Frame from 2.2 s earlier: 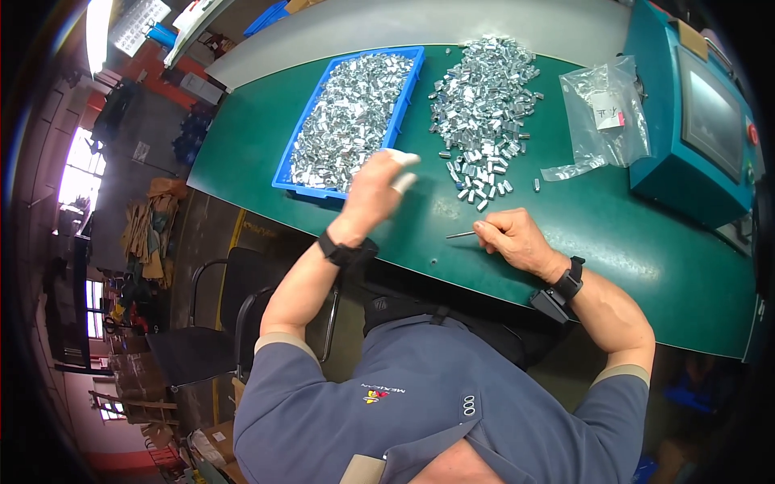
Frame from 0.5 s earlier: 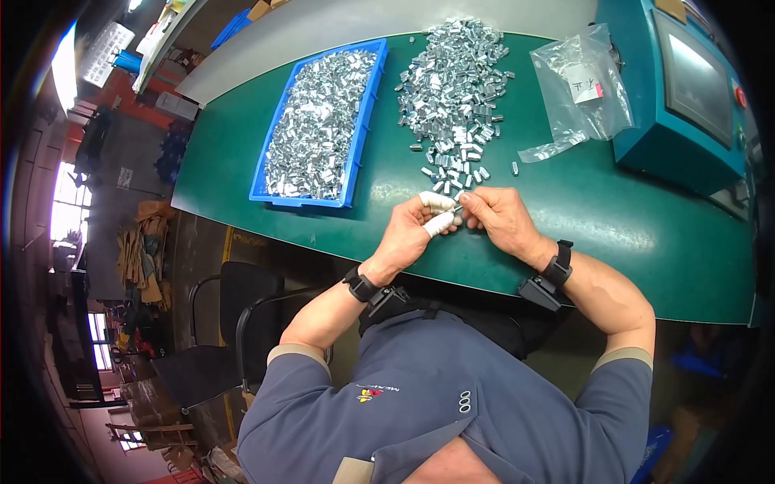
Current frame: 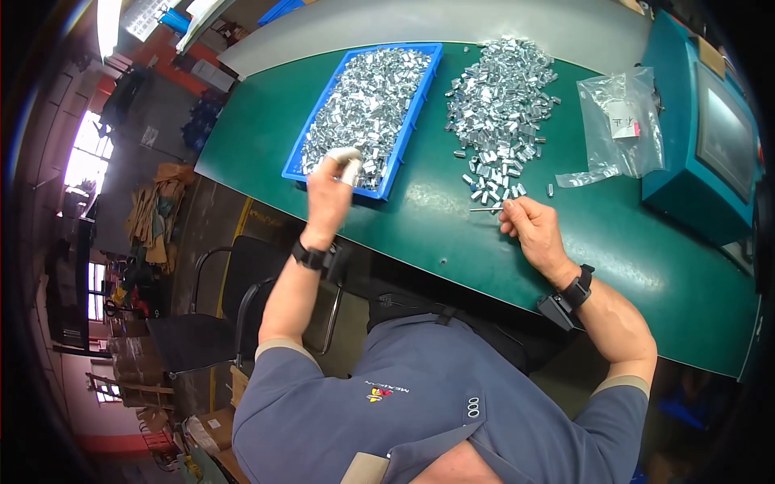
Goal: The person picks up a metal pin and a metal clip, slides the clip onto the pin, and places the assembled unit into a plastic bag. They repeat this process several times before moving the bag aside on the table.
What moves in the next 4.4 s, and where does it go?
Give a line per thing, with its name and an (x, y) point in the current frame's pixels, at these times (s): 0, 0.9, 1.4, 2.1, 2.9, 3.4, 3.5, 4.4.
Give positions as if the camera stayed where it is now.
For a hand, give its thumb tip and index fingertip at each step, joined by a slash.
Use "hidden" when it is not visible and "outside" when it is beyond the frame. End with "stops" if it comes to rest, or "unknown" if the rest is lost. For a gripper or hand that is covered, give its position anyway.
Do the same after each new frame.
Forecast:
thin metal pin: (487, 209) (463, 258) (478, 208) (481, 209) (484, 217) (486, 220) (480, 212) (476, 214)
small silver metal clip: hidden hidden (453, 209) (463, 207) (470, 217) (477, 219) (452, 201) hidden
left hand: (361, 164)/(359, 154) (496, 206)/(504, 200) (445, 208)/(452, 191) (460, 209)/(468, 199) (465, 220)/(470, 209) (469, 222)/(473, 212) (443, 205)/(444, 193) (441, 205)/(448, 191)
right hand: (506, 202)/(500, 219) (474, 250)/(487, 257) (498, 208)/(491, 217) (499, 208)/(496, 217) (490, 219)/(491, 224) (495, 213)/(499, 231) (500, 208)/(501, 229) (496, 209)/(497, 223)

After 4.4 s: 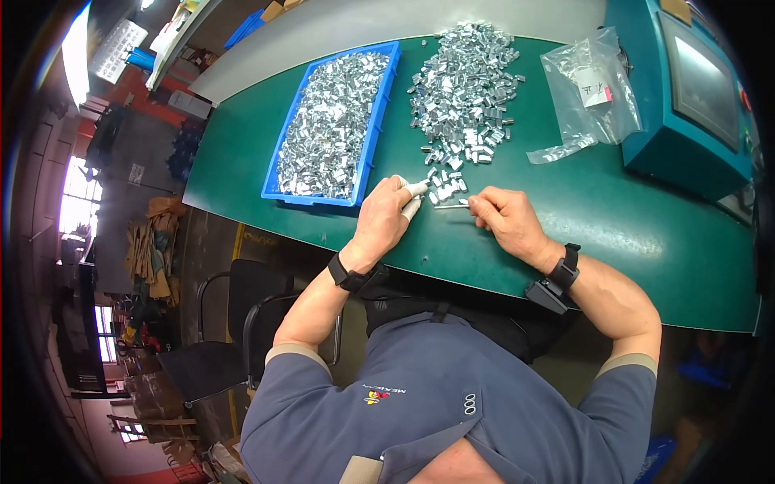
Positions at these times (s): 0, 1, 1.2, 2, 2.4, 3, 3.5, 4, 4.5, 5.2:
thin metal pin: (453, 207) (457, 209) (456, 209) (459, 209) (471, 182) (460, 197) (459, 204) (469, 205) (476, 175) (464, 190)
small silver metal clip: (423, 194) (441, 209) (442, 209) (443, 208) hidden hidden hidden hidden hidden hidden
small silver metal clip: hidden hidden hidden hidden hidden (434, 196) (444, 203) (463, 204) hidden hidden
left hand: (418, 203)/(423, 188) (438, 213)/(440, 202) (439, 214)/(441, 203) (434, 210)/(436, 199) (329, 153)/(323, 138) (428, 199)/(426, 189) (441, 208)/(440, 199) (453, 211)/(452, 202) (350, 146)/(347, 134) (439, 193)/(440, 180)
right hand: (471, 199)/(476, 214) (470, 203)/(476, 220) (469, 206)/(475, 221) (472, 205)/(476, 222) (486, 182)/(485, 202) (473, 198)/(476, 208) (472, 202)/(476, 213) (473, 199)/(479, 216) (493, 175)/(490, 196) (478, 189)/(481, 201)

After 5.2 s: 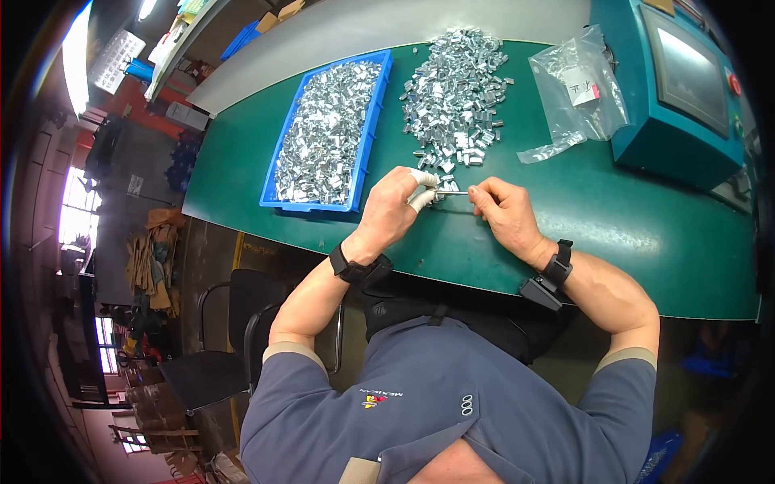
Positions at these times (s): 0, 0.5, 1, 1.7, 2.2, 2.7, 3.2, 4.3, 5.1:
thin metal pin: (457, 192) (457, 201) (457, 190) (462, 184) (453, 193) (456, 198) (455, 197) (448, 204) (460, 209)
small silver metal clip: (437, 191) (450, 201) (424, 182) hidden hidden hidden hidden hidden hidden
small silver metal clip: hidden hidden hidden (424, 180) (429, 197) (442, 197) (440, 195) hidden hidden
small silver metal clip: hidden hidden hidden hidden hidden hidden hidden (430, 210) (451, 211)
left hand: (432, 195)/(432, 183) (444, 205)/(448, 193) (419, 188)/(419, 178) (418, 188)/(423, 174) (421, 198)/(423, 189) (438, 204)/(441, 195) (435, 197)/(438, 188) (424, 218)/(424, 204) (447, 219)/(446, 209)
right hand: (470, 191)/(473, 203) (467, 196)/(472, 210) (471, 191)/(473, 209) (474, 184)/(475, 202) (468, 194)/(471, 200) (467, 197)/(471, 207) (468, 194)/(471, 211) (464, 201)/(469, 207) (463, 202)/(470, 223)

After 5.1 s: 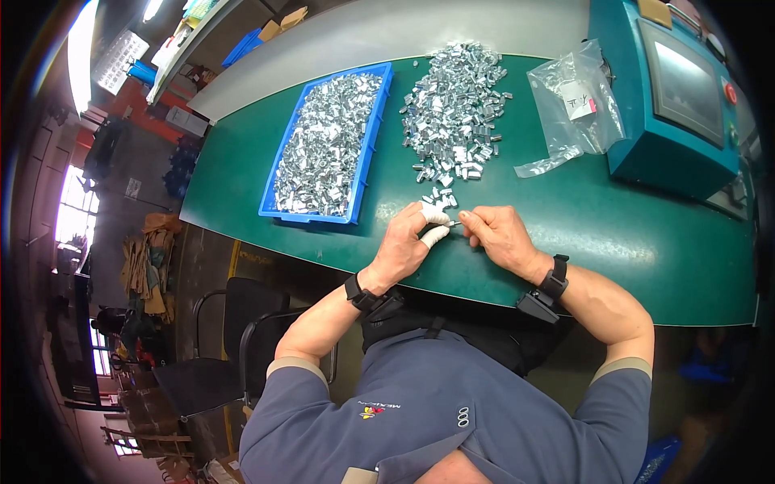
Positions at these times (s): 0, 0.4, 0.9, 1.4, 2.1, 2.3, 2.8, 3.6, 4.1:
thin metal pin: (458, 223) (458, 209) (462, 203) (452, 207) (455, 215) (457, 211) (462, 215) (462, 202) (458, 207)
small silver metal clip: (449, 224) (425, 214) hidden hidden hidden hidden hidden hidden hidden
small silver metal clip: hidden hidden hidden (432, 209) (446, 215) (449, 211) (451, 215) hidden hidden
small silver metal clip: hidden hidden hidden hidden hidden hidden hidden (421, 175) (435, 207)
left hand: (445, 232)/(444, 222) (417, 217)/(417, 209) (394, 190)/(397, 174) (425, 215)/(427, 206) (443, 221)/(443, 212) (448, 220)/(445, 211) (449, 221)/(445, 213) (417, 185)/(412, 175) (429, 212)/(431, 203)
right hand: (461, 215)/(467, 236) (470, 205)/(471, 224) (475, 197)/(474, 217) (469, 205)/(468, 216) (464, 207)/(467, 227) (465, 205)/(467, 220) (469, 204)/(475, 221) (476, 198)/(476, 205) (473, 201)/(474, 207)

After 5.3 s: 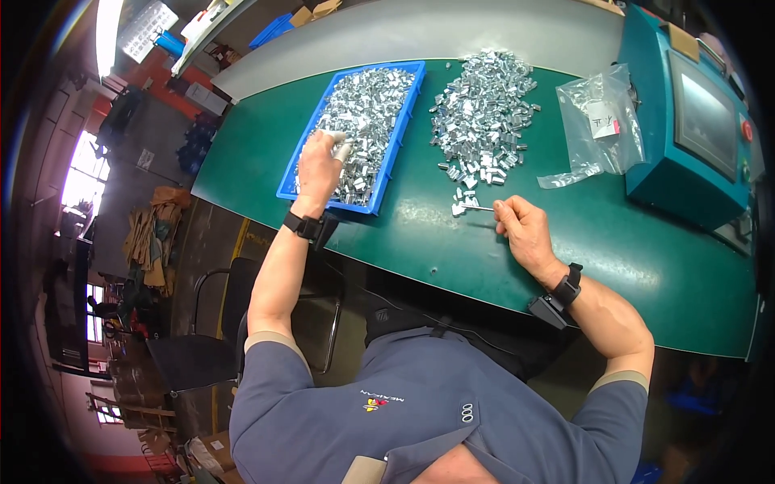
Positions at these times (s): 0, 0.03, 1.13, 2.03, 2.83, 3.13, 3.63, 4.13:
small silver metal clip: hidden hidden (475, 213) (415, 181) hidden hidden hidden hidden
small silver metal clip: hidden hidden hidden hidden (464, 195) (466, 203) (468, 216) (477, 220)
left hand: (355, 149)/(351, 141) (345, 143)/(341, 133) (470, 216)/(475, 207) (410, 183)/(412, 176) (459, 203)/(459, 191) (462, 210)/(459, 198) (465, 223)/(459, 213) (475, 229)/(472, 217)

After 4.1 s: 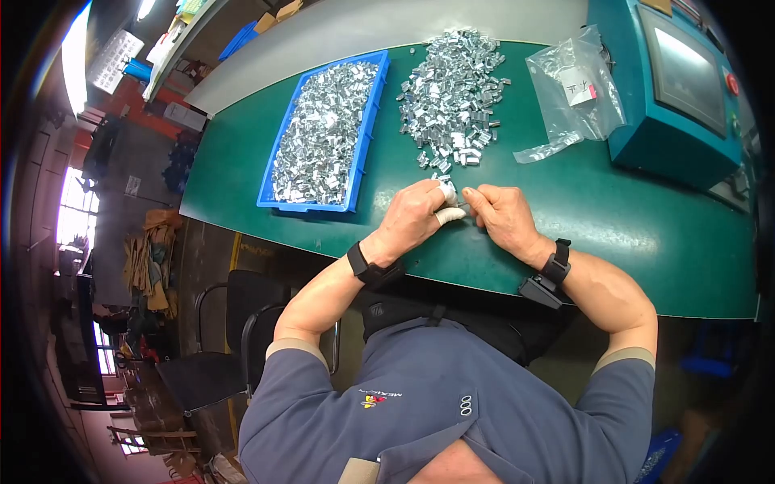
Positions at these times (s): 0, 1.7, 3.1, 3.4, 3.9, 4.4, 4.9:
left hand: (457, 213)/(452, 202) (426, 210)/(429, 192) (451, 216)/(453, 204) (449, 218)/(450, 206) (315, 126)/(309, 119) (429, 206)/(436, 191) (429, 206)/(430, 198)
right hand: (466, 191)/(477, 215) (479, 176)/(480, 202) (460, 200)/(471, 222) (462, 201)/(471, 222) (472, 185)/(474, 208) (476, 179)/(476, 204) (466, 194)/(471, 206)

